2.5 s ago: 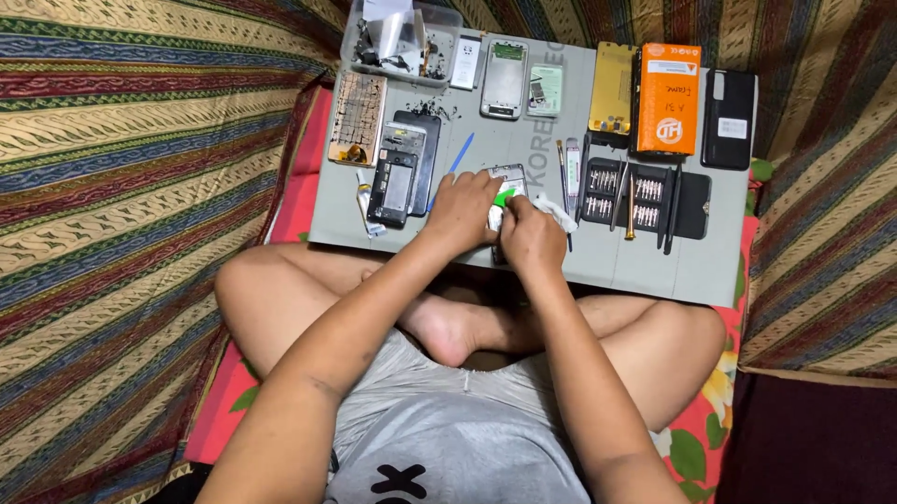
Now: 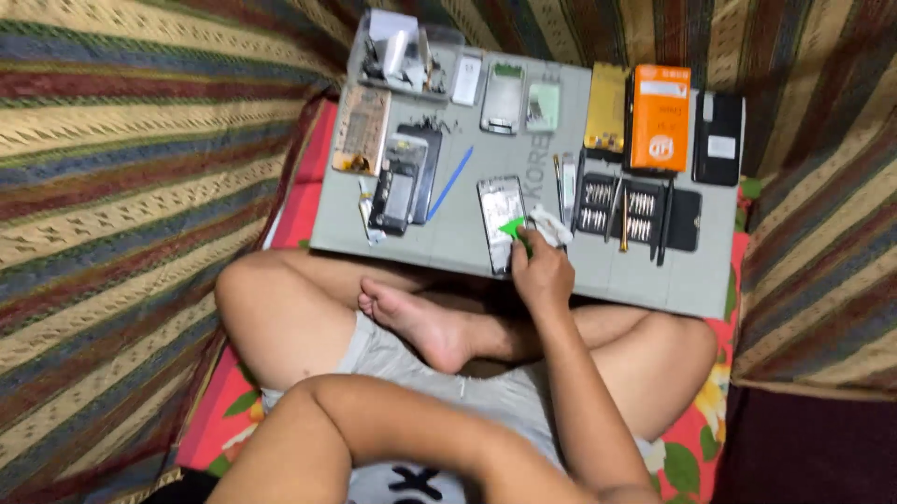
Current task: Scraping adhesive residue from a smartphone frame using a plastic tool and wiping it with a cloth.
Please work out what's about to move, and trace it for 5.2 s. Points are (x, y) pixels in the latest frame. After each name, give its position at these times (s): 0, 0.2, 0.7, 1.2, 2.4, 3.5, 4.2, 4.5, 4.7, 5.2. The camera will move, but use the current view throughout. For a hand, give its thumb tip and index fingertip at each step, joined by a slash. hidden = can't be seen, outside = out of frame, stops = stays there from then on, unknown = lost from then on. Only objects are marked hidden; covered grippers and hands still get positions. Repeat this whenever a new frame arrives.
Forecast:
green plastic scraper: (517, 231) (511, 224) (511, 217) (510, 216) (539, 210) (509, 190) (509, 191) (520, 230) (541, 220) (543, 218)
left hand: outside (534, 313)/(529, 292) (490, 186)/(500, 173) (487, 192)/(504, 181) (484, 190)/(500, 177) stops
right hand: (519, 242)/(521, 230) (515, 237)/(516, 227) (517, 229)/(516, 221) (513, 227)/(511, 223) (538, 226)/(538, 208) (512, 210)/(508, 202) (515, 211)/(512, 205) (520, 243)/(520, 232) (545, 234)/(544, 228) (555, 231)/(541, 231)

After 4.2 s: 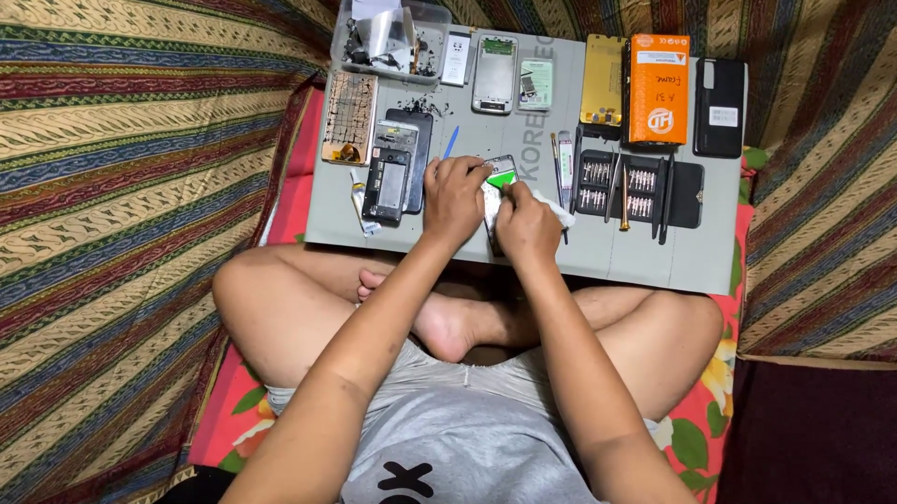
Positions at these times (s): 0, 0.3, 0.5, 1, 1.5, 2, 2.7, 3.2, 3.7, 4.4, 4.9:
green plastic scraper: (503, 182) (515, 222) (536, 211) (538, 208) (511, 222) (502, 187) (497, 173) (532, 207) (551, 207) (539, 208) (551, 201)
silver smartphone frame with black rim: (498, 204) (502, 208) (506, 208) (504, 209) (503, 209) (498, 205) (498, 197) (504, 198) (517, 192) (520, 199) (521, 199)
left hand: (476, 180)/(492, 172) (473, 183)/(491, 174) (474, 183)/(491, 173) (473, 181)/(490, 173) (474, 182)/(490, 174) (475, 180)/(489, 172) (473, 181)/(487, 169) (474, 183)/(494, 172) (478, 192)/(487, 179) (510, 218)/(506, 174) (510, 219)/(506, 175)
right hand: (509, 203)/(506, 197) (516, 235)/(516, 223) (541, 225)/(539, 219) (551, 222)/(537, 222) (519, 234)/(514, 227) (509, 199)/(508, 196) (510, 183)/(508, 182) (536, 225)/(533, 205) (551, 222)/(555, 203) (545, 218)/(556, 199) (557, 212)/(574, 192)

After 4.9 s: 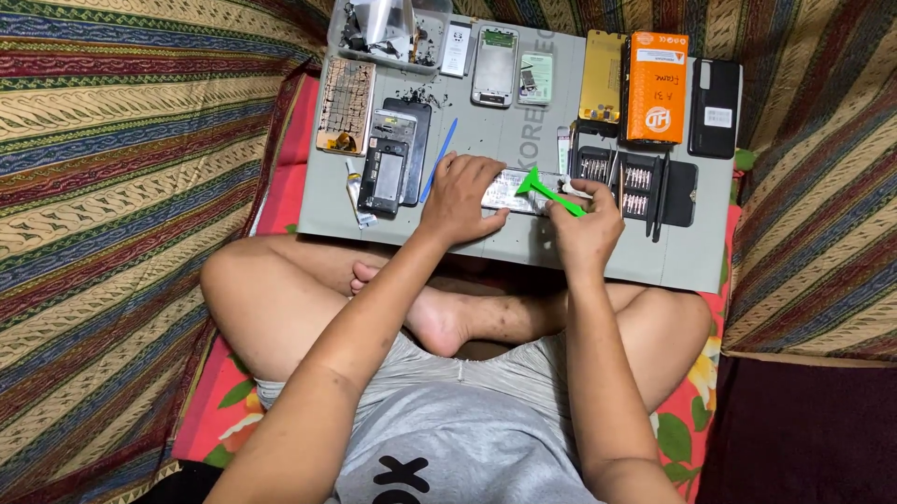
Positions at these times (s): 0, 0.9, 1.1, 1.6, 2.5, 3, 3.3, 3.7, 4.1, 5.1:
green plastic scraper: (549, 193) (553, 195) (566, 186) (561, 185) (562, 182) (550, 182) (551, 183) (546, 188) (518, 194) (483, 190)
left hand: (507, 210)/(505, 165) (507, 210)/(505, 166) (507, 210)/(505, 167) (507, 211)/(505, 167) (506, 210)/(501, 165) (505, 210)/(501, 164) (506, 210)/(501, 164) (506, 211)/(501, 164) (506, 210)/(504, 165) (491, 186)/(498, 178)
right hand: (555, 205)/(572, 185) (562, 196)/(561, 188) (573, 188)/(572, 184) (561, 180)/(563, 184) (562, 177)/(561, 183) (546, 176)/(549, 181) (550, 176)/(553, 183) (543, 184)/(550, 190) (520, 190)/(528, 201) (516, 176)/(520, 163)

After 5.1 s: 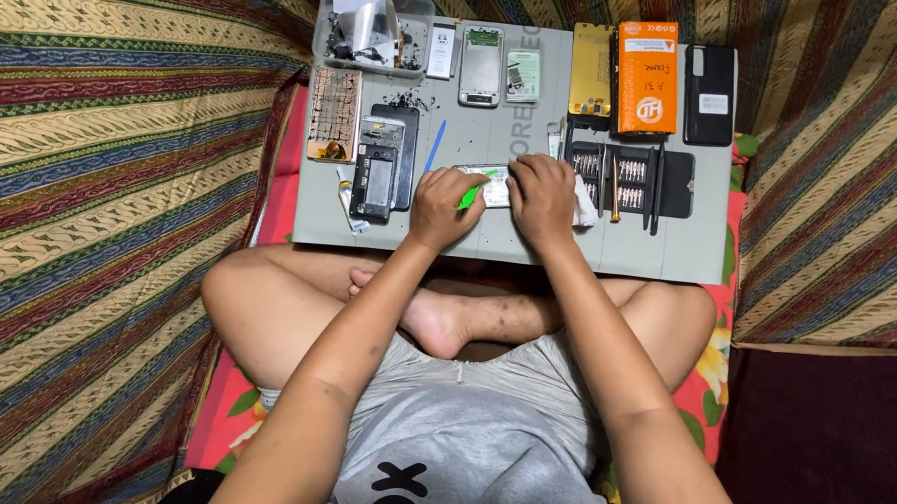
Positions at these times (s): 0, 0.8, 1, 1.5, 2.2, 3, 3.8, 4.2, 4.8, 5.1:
green plastic scraper: (472, 193) (468, 173) (468, 166) (470, 172) (468, 179) (465, 165) (466, 160) (474, 146) (473, 151) (476, 137)
silver smartphone frame with black rim: (502, 186) (489, 149) stops
left hand: (480, 189)/(487, 180) (479, 176)/(476, 155) (477, 171)/(475, 151) (477, 174)/(475, 164) (476, 199)/(473, 172) (461, 185)/(461, 164) (462, 184)/(460, 159) (474, 173)/(467, 147) (469, 174)/(466, 149) (475, 163)/(468, 138)
right hand: (506, 178)/(510, 164) (495, 170)/(506, 139) stops

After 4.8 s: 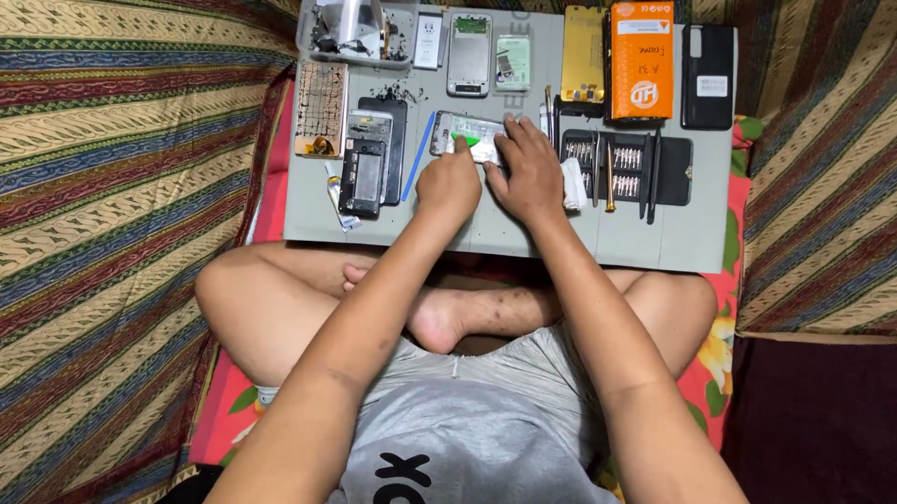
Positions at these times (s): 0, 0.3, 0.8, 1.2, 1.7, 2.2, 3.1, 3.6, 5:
green plastic scraper: (464, 143) (467, 128) (468, 129) (475, 132) (481, 135) (486, 145) (488, 149) (485, 152) (481, 129)
left hand: (460, 166)/(457, 141) (467, 154)/(459, 129) (474, 157)/(460, 129) (474, 160)/(466, 134) (483, 159)/(472, 140) (484, 166)/(477, 144) (484, 175)/(476, 146) (485, 177)/(476, 149) (482, 157)/(468, 132)
right hand: (486, 162)/(498, 136) (486, 162)/(498, 136) (487, 161)/(499, 135) (487, 161)/(499, 134) (489, 162)/(498, 135) (489, 158)/(508, 118) (495, 162)/(511, 123) stops

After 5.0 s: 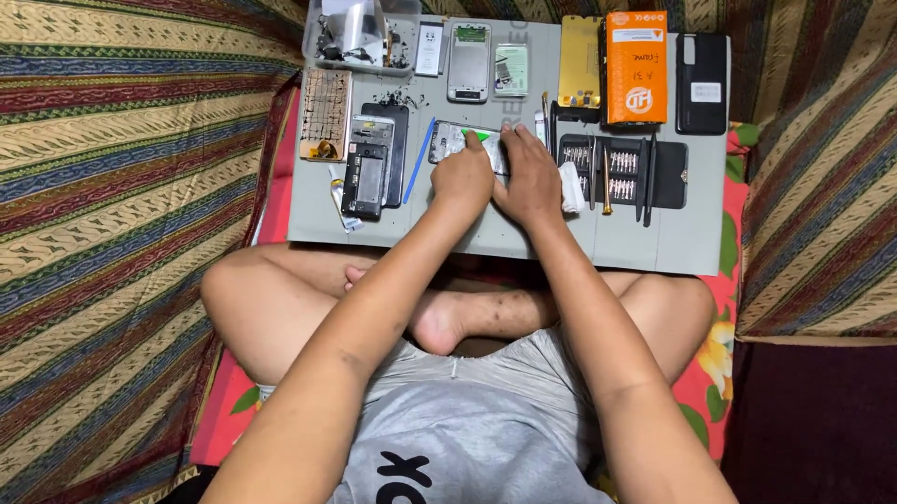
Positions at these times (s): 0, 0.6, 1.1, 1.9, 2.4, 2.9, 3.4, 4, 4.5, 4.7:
green plastic scraper: (476, 137) (474, 155) (465, 150) (482, 156) (481, 158) (482, 162) (482, 160) (485, 150) (483, 150) (486, 141)
left hand: (478, 164)/(464, 140) (475, 175)/(462, 154) (473, 177)/(452, 151) (479, 176)/(469, 152) (477, 176)/(469, 156) (476, 182)/(468, 161) (476, 182)/(469, 157) (478, 173)/(472, 147) (481, 172)/(472, 147) (485, 169)/(474, 145)

